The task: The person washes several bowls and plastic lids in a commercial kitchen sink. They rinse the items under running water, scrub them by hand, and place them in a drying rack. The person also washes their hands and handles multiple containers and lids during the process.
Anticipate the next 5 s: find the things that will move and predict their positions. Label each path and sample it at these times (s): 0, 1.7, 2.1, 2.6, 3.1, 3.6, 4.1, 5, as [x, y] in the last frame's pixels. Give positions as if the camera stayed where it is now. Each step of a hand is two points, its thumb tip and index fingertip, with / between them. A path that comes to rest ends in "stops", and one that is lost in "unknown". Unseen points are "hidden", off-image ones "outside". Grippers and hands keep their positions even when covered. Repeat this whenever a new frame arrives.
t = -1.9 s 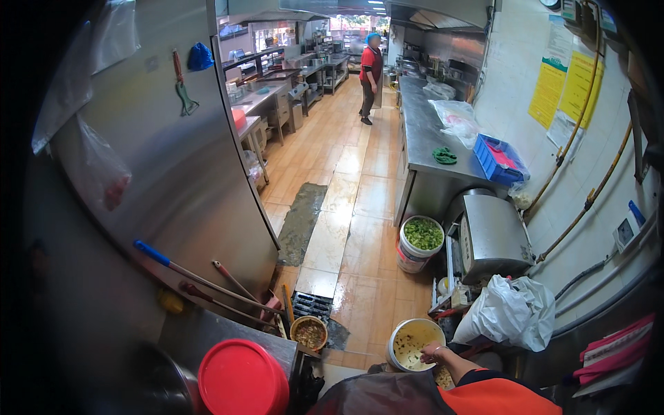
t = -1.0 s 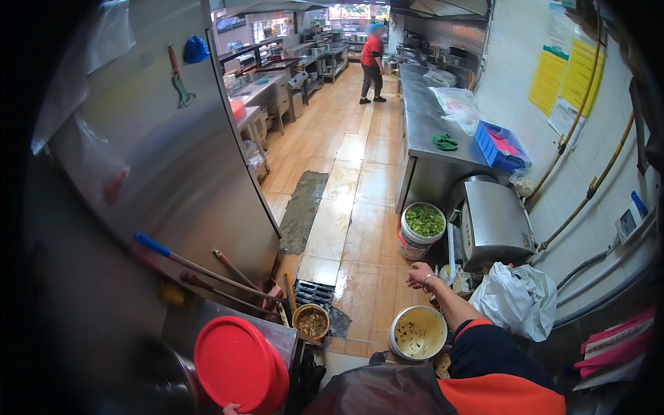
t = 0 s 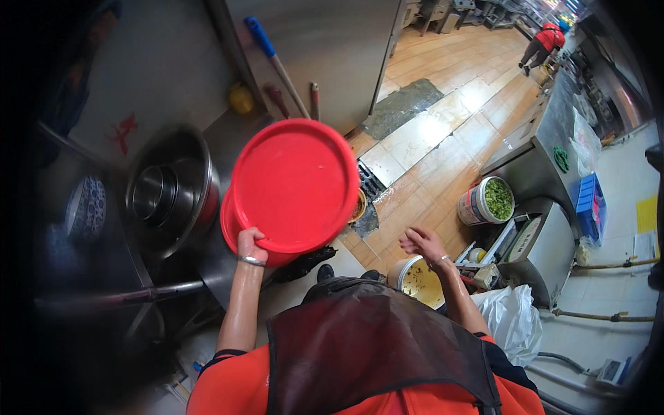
red plastic lid: [232, 226] [271, 213] [275, 170] [225, 141] [276, 170] [354, 170] [392, 182] [464, 333]
red plastic lid: [295, 186] [346, 187] [425, 195] [339, 208] [272, 192] stops
left hand: [259, 233]/[253, 231] [246, 247]/[243, 242] [238, 225]/[235, 217] [197, 206]/[193, 187] [235, 224]/[226, 204] [302, 189]/[300, 164] [346, 183]/[349, 161] [466, 300]/[468, 300]
right hand: [410, 230]/[404, 232] [412, 200]/[411, 196] [473, 234]/[470, 226] [391, 221]/[389, 213] [357, 212]/[353, 215] [412, 167]/[415, 165] [435, 207]/[430, 206] outside

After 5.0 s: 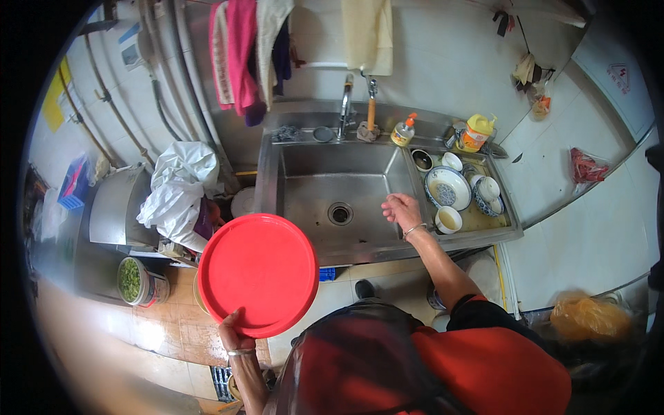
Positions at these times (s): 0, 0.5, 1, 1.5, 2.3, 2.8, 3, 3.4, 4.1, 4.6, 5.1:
red plastic lid: [258, 275] [338, 236] [362, 213] [376, 204] [348, 196] [359, 178] [340, 176] [357, 207] [355, 191] [349, 224] [332, 212]
grey dishcloth: [367, 132] [367, 132] [367, 132] [367, 132] [367, 132] [367, 132] [367, 132] [367, 132] [367, 132] [367, 132] [370, 158]
metal tap handle: [371, 83] [371, 83] [379, 86] [389, 88] stops
left hand: [236, 313]/[235, 305] [316, 267]/[313, 261] [341, 236]/[337, 231] [353, 223]/[349, 218] [327, 228]/[325, 224] [337, 197]/[331, 195] [330, 196]/[321, 192] [359, 225]/[360, 212] [335, 208]/[330, 206] [357, 250]/[359, 241] [320, 230]/[318, 232]
right hand: [391, 198]/[387, 199] [379, 116]/[384, 114] [379, 95]/[374, 85] [381, 111]/[384, 99] [388, 200]/[382, 196] [396, 187]/[392, 180] [366, 202]/[359, 205] [390, 184]/[379, 188] [385, 215]/[379, 213] [388, 167]/[388, 160] [365, 167]/[363, 160]

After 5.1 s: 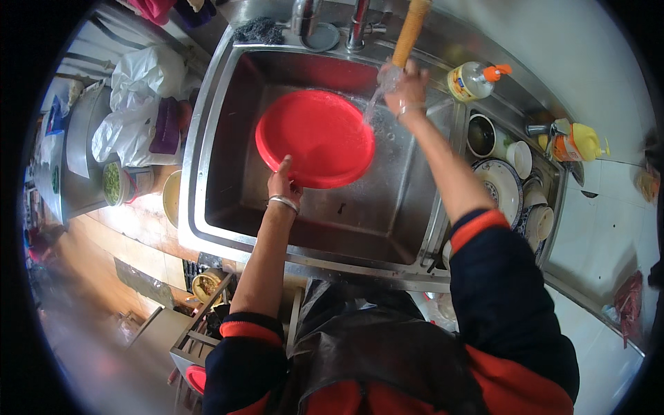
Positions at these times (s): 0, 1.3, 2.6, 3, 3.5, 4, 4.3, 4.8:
red plastic lid: [315, 138] [328, 174] [335, 126] [319, 135] [356, 141] [329, 229] [313, 278] [278, 293]
grey dishcloth: [390, 78] [308, 132] [399, 80] [362, 178] [374, 184] [387, 226] stops
metal tap handle: outside outside outside outside outside outside outside [466, 9]
left hand: [290, 162]/[288, 163] [305, 168]/[303, 151] [285, 133]/[280, 123] [284, 149]/[276, 142] [331, 152]/[345, 142] [333, 260]/[332, 256] [331, 291]/[327, 288] [306, 308]/[299, 309]
right hand: [384, 86]/[384, 73] [315, 154]/[296, 142] [381, 86]/[384, 74] [352, 168]/[352, 170] [361, 187]/[378, 175] [510, 39]/[527, 18] outside/[457, 5] [479, 17]/[477, 25]

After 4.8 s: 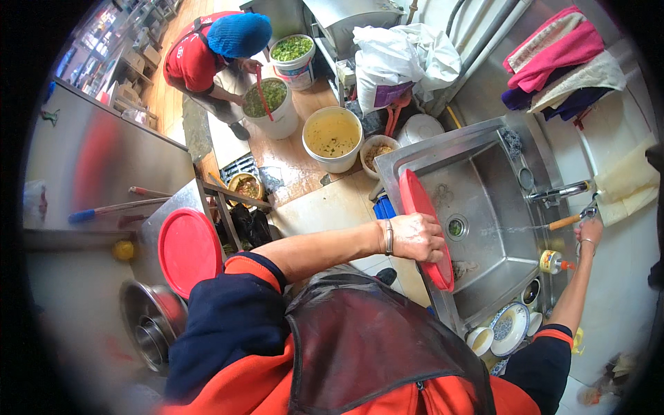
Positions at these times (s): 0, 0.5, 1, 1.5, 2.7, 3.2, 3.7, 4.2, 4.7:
red plastic lid: [425, 228] [420, 218] [298, 188] [240, 204] [165, 253] [165, 175] [204, 141] [293, 83] [304, 67]
left hand: [426, 255]/[426, 251] [394, 230]/[403, 225] [276, 206]/[284, 201] [224, 231]/[207, 235] [162, 289]/[158, 283] [146, 212]/[148, 204] [189, 155]/[184, 154] [274, 93]/[279, 93] [292, 71]/[295, 78]
right hand: [587, 220]/[583, 223] [586, 221]/[581, 224] [552, 212]/[552, 213] [475, 224]/[472, 222] [437, 197]/[434, 194] [420, 157]/[417, 157] [436, 173]/[435, 173] [411, 203]/[412, 207] [393, 210]/[396, 218]

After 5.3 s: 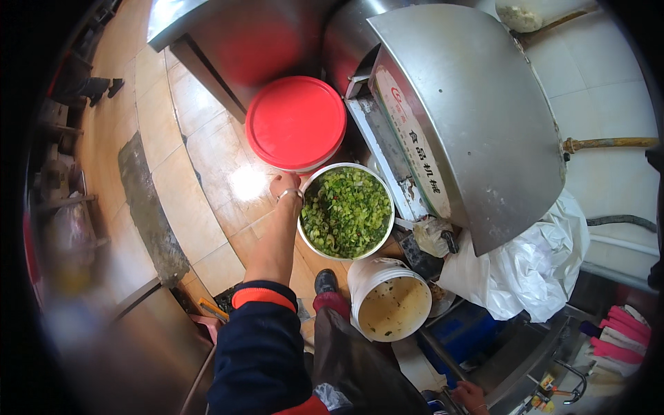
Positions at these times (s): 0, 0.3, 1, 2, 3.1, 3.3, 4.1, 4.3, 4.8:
red plastic lid: outside outside outside outside [528, 363] [528, 361] [505, 342] [500, 343] [504, 354]
grey dishcloth: hidden hidden hidden hidden hidden hidden hidden [479, 356] [533, 341]
left hand: [293, 173]/[290, 171] [287, 269]/[280, 264] outside outside [514, 377]/[521, 362] [514, 370]/[520, 356] [497, 360]/[504, 348] [497, 358]/[504, 348] [505, 360]/[510, 353]
right hand: [457, 389]/[456, 383] [471, 375]/[468, 370] [469, 357]/[462, 351] [477, 398]/[476, 391] [590, 366]/[591, 362] [588, 363]/[590, 360] [481, 356]/[484, 349] [493, 356]/[491, 355] [526, 341]/[530, 337]

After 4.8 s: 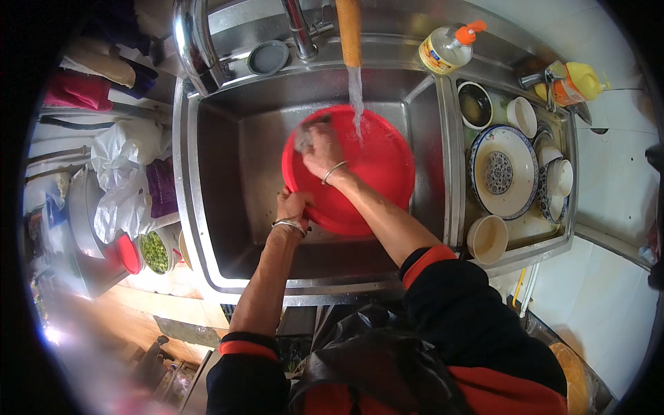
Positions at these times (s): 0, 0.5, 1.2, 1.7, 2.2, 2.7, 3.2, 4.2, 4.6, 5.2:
red plastic lid: [349, 170] [343, 186] [326, 166] [339, 174] [336, 164] [342, 162] [334, 156] [334, 162] [340, 164] [330, 147]
grey dishcloth: [308, 137] [321, 128] [385, 132] [314, 125] [373, 152] [299, 157] [386, 154] [393, 194] [317, 163] [351, 196]
left hand: [308, 196]/[303, 185] [299, 198]/[298, 179] [297, 221]/[286, 196] [301, 169]/[299, 149] [312, 183]/[303, 171] [293, 173]/[313, 174] [300, 159]/[296, 162] [272, 176]/[286, 167] [308, 182]/[306, 165] [330, 155]/[318, 139]
right hand: [311, 145]/[308, 136] [329, 131]/[317, 119] [382, 140]/[384, 131] [340, 115]/[327, 98] [377, 185]/[386, 157] [306, 190]/[299, 172] [385, 179]/[386, 172] [388, 167]/[388, 172] [314, 178]/[314, 172] [345, 206]/[348, 184]

